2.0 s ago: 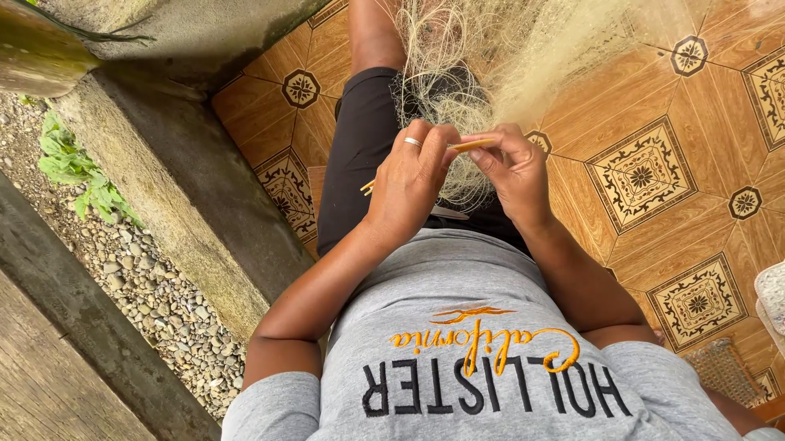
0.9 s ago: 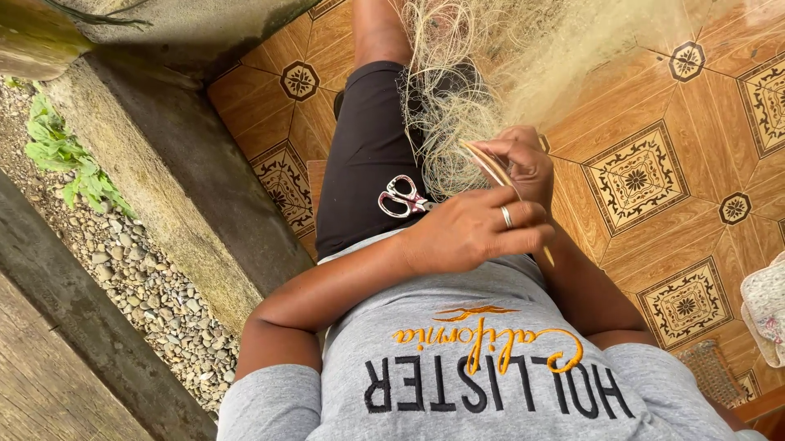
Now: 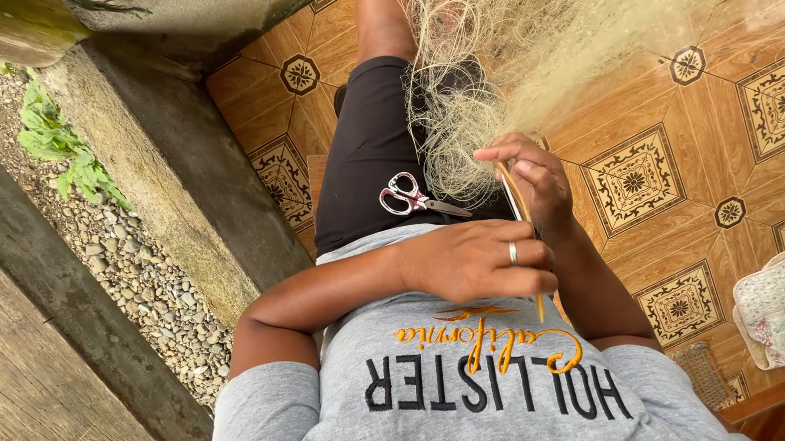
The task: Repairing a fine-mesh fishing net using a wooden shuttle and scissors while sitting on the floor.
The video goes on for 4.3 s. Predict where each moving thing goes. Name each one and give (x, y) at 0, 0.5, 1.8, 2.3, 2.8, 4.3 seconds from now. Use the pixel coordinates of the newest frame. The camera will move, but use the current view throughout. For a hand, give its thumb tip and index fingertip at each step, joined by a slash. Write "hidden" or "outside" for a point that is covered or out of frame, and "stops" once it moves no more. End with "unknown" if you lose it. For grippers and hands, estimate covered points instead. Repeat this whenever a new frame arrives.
wooden netting shuttle: (530, 233) (395, 118) (461, 179) (446, 182) (439, 196) (441, 167)
left hand: (530, 288)/(552, 286) (335, 101)/(351, 93) (431, 125)/(446, 126) (428, 129)/(444, 132) (440, 138)/(457, 145) (441, 139)/(463, 140)
right hand: (517, 166)/(475, 151) (517, 150)/(497, 121) (493, 140)/(478, 129) (498, 129)/(489, 137) (524, 141)/(465, 170) (489, 141)/(494, 141)

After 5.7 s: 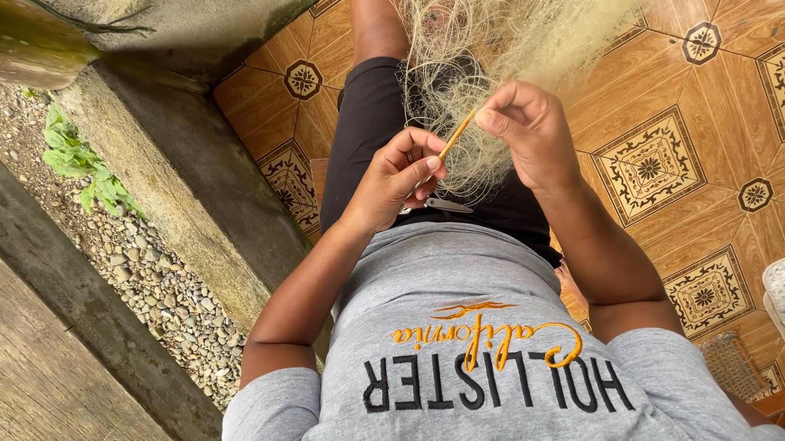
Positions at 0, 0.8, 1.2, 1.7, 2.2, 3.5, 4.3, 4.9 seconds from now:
wooden netting shuttle: (442, 154) (363, 108) (332, 81) (433, 112) (394, 114) (375, 131) (327, 126) (327, 123)
pale fine-mesh fishing net: (510, 61) (505, 65) (508, 66) (511, 66) (501, 68) (505, 51) (491, 29) (487, 44)
left hand: (435, 159)/(439, 144) (365, 106)/(370, 100) (331, 101)/(337, 71) (461, 113)/(467, 104) (418, 115)/(420, 114) (402, 127)/(397, 133) (346, 107)/(357, 117) (345, 99)/(355, 111)
right hand: (479, 114)/(486, 115) (494, 140)/(500, 141) (504, 159)/(509, 156) (562, 163)/(549, 132) (512, 122)/(516, 89) (508, 135)/(483, 132) (497, 138)/(467, 120) (498, 135)/(465, 95)

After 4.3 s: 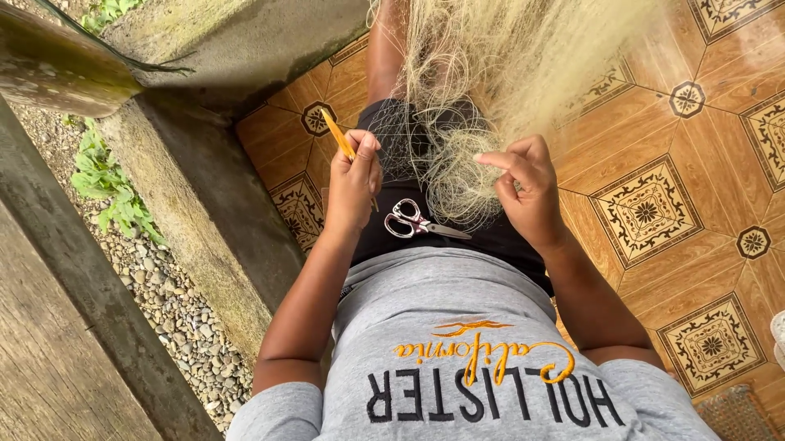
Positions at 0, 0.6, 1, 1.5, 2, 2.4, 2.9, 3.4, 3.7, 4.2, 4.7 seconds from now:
wooden netting shuttle: (348, 153) (349, 151) (351, 144) (353, 143) (352, 142) (351, 148) (355, 158) (351, 162) (351, 162) (362, 157) (372, 157)
pale fine-mesh fishing net: (503, 76) (499, 89) (497, 90) (498, 93) (502, 97) (506, 98) (501, 100) (500, 103) (502, 103) (509, 102) (514, 104)
left hand: (367, 137)/(376, 146) (367, 130)/(376, 141) (369, 128)/(379, 137) (371, 125)/(382, 134) (372, 125)/(381, 135) (369, 131)/(377, 140) (375, 143)/(385, 154) (368, 145)/(378, 156) (368, 144)/(378, 153) (381, 144)/(391, 154) (394, 144)/(402, 155)
right hand: (506, 171)/(478, 154) (506, 169)/(477, 132) (488, 166)/(461, 155) (483, 154)/(460, 162) (482, 158)/(446, 156) (462, 170)/(438, 153) (475, 182)/(458, 160) (466, 168)/(453, 165) (464, 165)/(445, 158) (450, 165)/(433, 150) (479, 173)/(464, 168)

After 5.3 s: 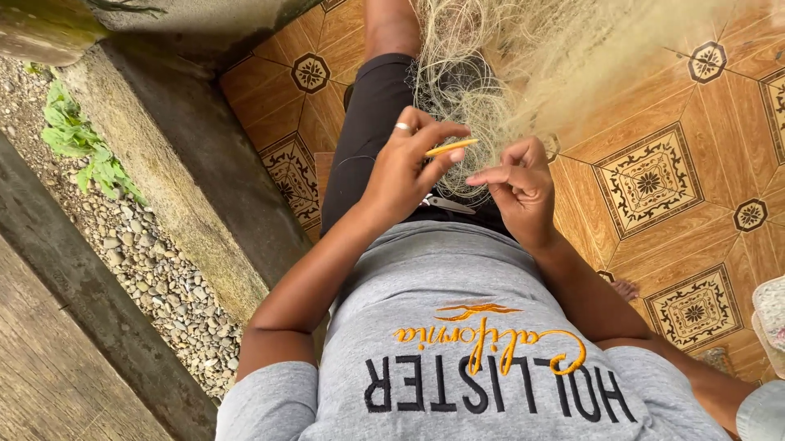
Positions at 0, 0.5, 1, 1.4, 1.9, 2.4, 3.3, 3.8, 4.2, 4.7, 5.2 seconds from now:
wooden netting shuttle: (429, 153) (445, 127) (435, 95) (420, 83) (410, 75) (415, 82) (446, 147) (442, 143) (454, 136) (464, 126) (487, 92)
pale fine-mesh fishing net: (521, 71) (521, 69) (524, 59) (522, 61) (518, 55) (520, 57) (530, 51) (530, 54) (532, 53) stops
left hand: (462, 155)/(468, 129) (470, 129)/(462, 137) (463, 86)/(460, 100) (447, 78)/(440, 97) (438, 78)/(437, 99) (443, 82)/(441, 104) (442, 154)/(447, 146) (442, 150)/(448, 139) (462, 142)/(440, 134) (486, 124)/(482, 116) (501, 113)/(507, 73)
right hand: (485, 169)/(469, 183) (488, 160)/(479, 175) (489, 143)/(483, 158) (471, 127)/(459, 120) (485, 136)/(464, 106) (476, 132)/(467, 127) (495, 117)/(480, 105) (506, 119)/(482, 103) (489, 133)/(468, 111) (483, 128)/(469, 130) (480, 138)/(473, 135)

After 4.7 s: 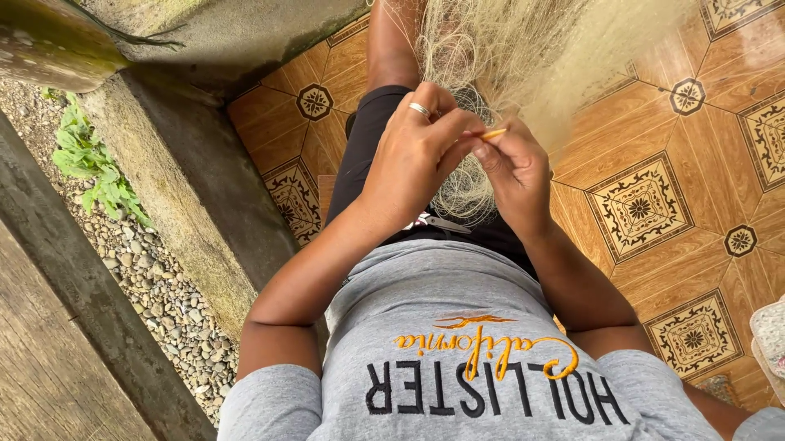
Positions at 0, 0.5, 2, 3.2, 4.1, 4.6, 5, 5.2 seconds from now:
wooden netting shuttle: (460, 140) (480, 106) (424, 41) (385, 40) (346, 93) (413, 95) (381, 133) (408, 158)
pale fine-mesh fishing net: (521, 71) (525, 71) (507, 81) (512, 87) (512, 85) (513, 85) (517, 83) (521, 86)
left hand: (480, 138)/(476, 130) (493, 125)/(498, 90) (388, 11)/(410, 23) (410, 33)/(401, 81) (344, 5)/(344, 48) (459, 101)/(460, 105) (447, 117)/(439, 58) (450, 149)/(459, 129)
right hand: (478, 141)/(465, 144) (475, 151)/(468, 148) (487, 150)/(480, 145) (499, 137)/(488, 136) (502, 137)/(491, 134) (500, 146)/(491, 144) (503, 147)/(493, 142) (510, 142)/(496, 139)

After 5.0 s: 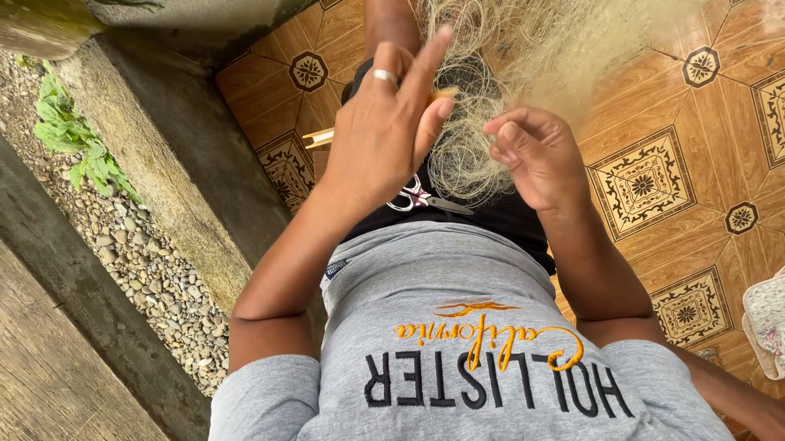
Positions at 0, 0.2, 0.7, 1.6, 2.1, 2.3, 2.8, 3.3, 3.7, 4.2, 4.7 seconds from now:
wooden netting shuttle: (380, 119) (409, 146) (414, 141) (405, 139) (393, 113) (387, 110) (415, 159) (419, 146) (419, 132) stops
pale fine-mesh fishing net: (525, 66) (529, 69) (527, 73) (516, 79) (513, 79) (514, 80) (518, 76) stops
left hand: (450, 102)/(442, 38) (452, 137)/(463, 115) (461, 134)/(480, 108) (458, 144)/(466, 137) (444, 114)/(455, 105) (446, 112)/(450, 101) (487, 159)/(487, 123) (467, 147)/(482, 133) (468, 135)/(478, 123) (477, 136)/(482, 121) (472, 135)/(489, 106)
right hand: (508, 134)/(497, 129) (515, 130)/(501, 126) (497, 145)/(486, 146) (499, 153)/(489, 157) (503, 143)/(491, 146) (501, 143)/(491, 143) (509, 138)/(497, 136) (493, 140)/(481, 139) (505, 129)/(488, 140) (494, 145)/(487, 141) (491, 142)/(486, 138)

